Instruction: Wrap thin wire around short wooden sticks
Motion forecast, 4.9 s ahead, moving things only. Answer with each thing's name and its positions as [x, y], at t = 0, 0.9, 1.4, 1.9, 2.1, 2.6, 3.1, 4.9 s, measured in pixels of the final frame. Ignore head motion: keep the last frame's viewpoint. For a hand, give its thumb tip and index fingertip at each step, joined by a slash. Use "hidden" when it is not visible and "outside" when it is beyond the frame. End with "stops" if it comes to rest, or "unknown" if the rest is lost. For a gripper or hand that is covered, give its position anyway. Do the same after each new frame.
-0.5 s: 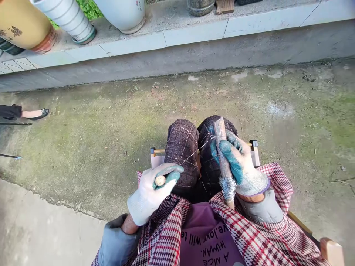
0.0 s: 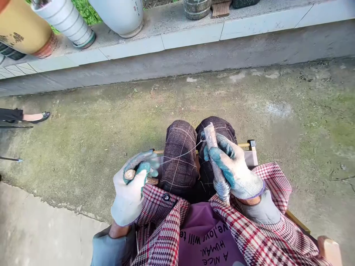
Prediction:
short wooden stick wound with wire: [139, 177] [183, 176] [174, 168] [148, 164] [147, 166] [149, 171] [142, 170] [52, 214]
short wooden stick with thick wire coil: [217, 164] [206, 157] [203, 163] [204, 177] [210, 177] [210, 160] [197, 139] [196, 139]
left hand: [148, 166]/[151, 157] [200, 165]/[197, 158] [186, 161]/[187, 159] [163, 156]/[162, 149] [163, 156]/[161, 150] [163, 166]/[165, 154] [155, 157]/[158, 150] [81, 193]/[81, 187]
right hand: [210, 148]/[206, 149] [197, 167]/[195, 143] [194, 168]/[192, 147] [194, 180]/[192, 174] [198, 171]/[193, 157] [201, 151]/[199, 140] [193, 136]/[197, 131] [174, 142]/[170, 142]

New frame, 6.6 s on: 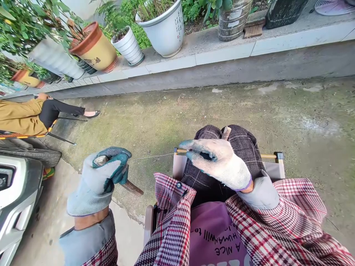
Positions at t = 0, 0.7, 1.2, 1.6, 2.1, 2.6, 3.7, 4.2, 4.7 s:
short wooden stick wound with wire: [118, 176] [113, 179] [160, 182] [187, 191] [189, 183] [182, 164] [206, 149] [195, 143] [196, 145]
left hand: [126, 159]/[127, 155] [123, 162]/[122, 160] [152, 150]/[147, 159] [189, 159]/[183, 163] [188, 167]/[189, 166] [188, 151]/[188, 151] [213, 157]/[209, 153] [199, 147]/[199, 148] unknown
right hand: [191, 156]/[180, 148] [190, 151]/[190, 152] [196, 166]/[194, 164] [194, 178]/[190, 164] [203, 172]/[199, 175] [213, 154]/[209, 155] [227, 140]/[225, 143] [214, 150]/[212, 152] [208, 154]/[206, 157]

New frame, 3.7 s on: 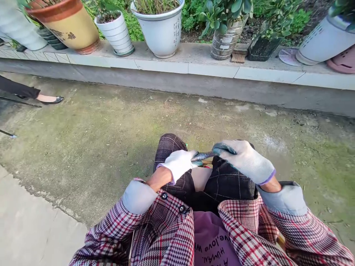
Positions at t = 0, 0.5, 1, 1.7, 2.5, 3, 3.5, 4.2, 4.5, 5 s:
short wooden stick wound with wire: [193, 158] [182, 151] [182, 153] [183, 156] [185, 161] [186, 152] [182, 150] [183, 145] [182, 145] [183, 148]
left hand: [200, 167]/[195, 163] [186, 155]/[185, 157] unknown
right hand: [216, 152]/[213, 155] [202, 160]/[199, 162] [196, 164]/[193, 167] [196, 156]/[194, 158] [200, 149]/[199, 150] [195, 158]/[193, 160] [200, 144]/[199, 144] [194, 145]/[194, 147] [194, 145]/[193, 147] [201, 140]/[200, 141]

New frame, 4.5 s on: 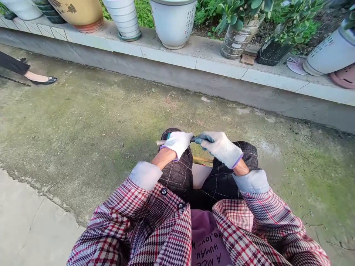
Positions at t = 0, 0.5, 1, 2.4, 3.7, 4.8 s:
short wooden stick wound with wire: [184, 140] [186, 144] [186, 136] [186, 133] hidden [188, 141]
left hand: [188, 141]/[189, 141] [188, 147]/[187, 148] [190, 141]/[187, 143] [191, 138]/[190, 139] unknown
right hand: [199, 141]/[198, 143] [205, 137]/[204, 138] [193, 145]/[195, 149] [196, 150]/[195, 153] [198, 143]/[197, 145] [206, 145]/[201, 146]

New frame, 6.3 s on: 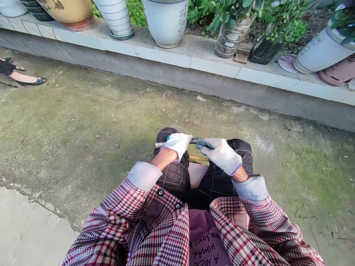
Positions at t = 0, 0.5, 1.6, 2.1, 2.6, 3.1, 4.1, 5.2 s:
short wooden stick wound with wire: [184, 143] [182, 131] [192, 129] [214, 120] [223, 105] [217, 81] [212, 92] [211, 96]
short wooden stick with thick wire coil: hidden hidden hidden [197, 145] [195, 127] [193, 112] [193, 110] [188, 110]
left hand: [187, 143]/[188, 144] [189, 137]/[187, 138] [202, 127]/[199, 124] [201, 124]/[198, 114] [219, 111]/[221, 113] [209, 90]/[212, 89] [205, 101]/[207, 103] [203, 100]/[204, 99]
right hand: [200, 147]/[198, 150] [195, 147]/[192, 149] [198, 148]/[204, 135] [215, 135]/[215, 132] [223, 119]/[224, 116] [217, 87]/[218, 89] [214, 96]/[215, 100] [213, 93]/[207, 102]

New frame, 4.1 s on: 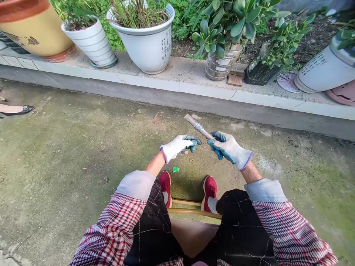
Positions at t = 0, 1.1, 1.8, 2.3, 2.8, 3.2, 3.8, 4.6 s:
short wooden stick wound with wire: [204, 133] [203, 142] [201, 134] [206, 150] [205, 139] [204, 159] [201, 136] [224, 125]
short wooden stick with thick wire coil: [184, 150] [178, 151] [180, 149] [182, 150] [185, 151] [179, 156] [196, 144] [183, 138]
left hand: [197, 144]/[199, 144] [194, 143]/[195, 141] [195, 138]/[197, 138] [190, 148]/[191, 149] [193, 142]/[195, 142] [189, 155]/[190, 155] [195, 144]/[197, 141] [191, 128]/[192, 122]
right hand: [206, 140]/[208, 141] [204, 142]/[199, 146] [203, 138]/[202, 140] [208, 154]/[209, 156] [208, 140]/[203, 146] [206, 163]/[210, 165] [202, 140]/[203, 144] [224, 126]/[214, 129]

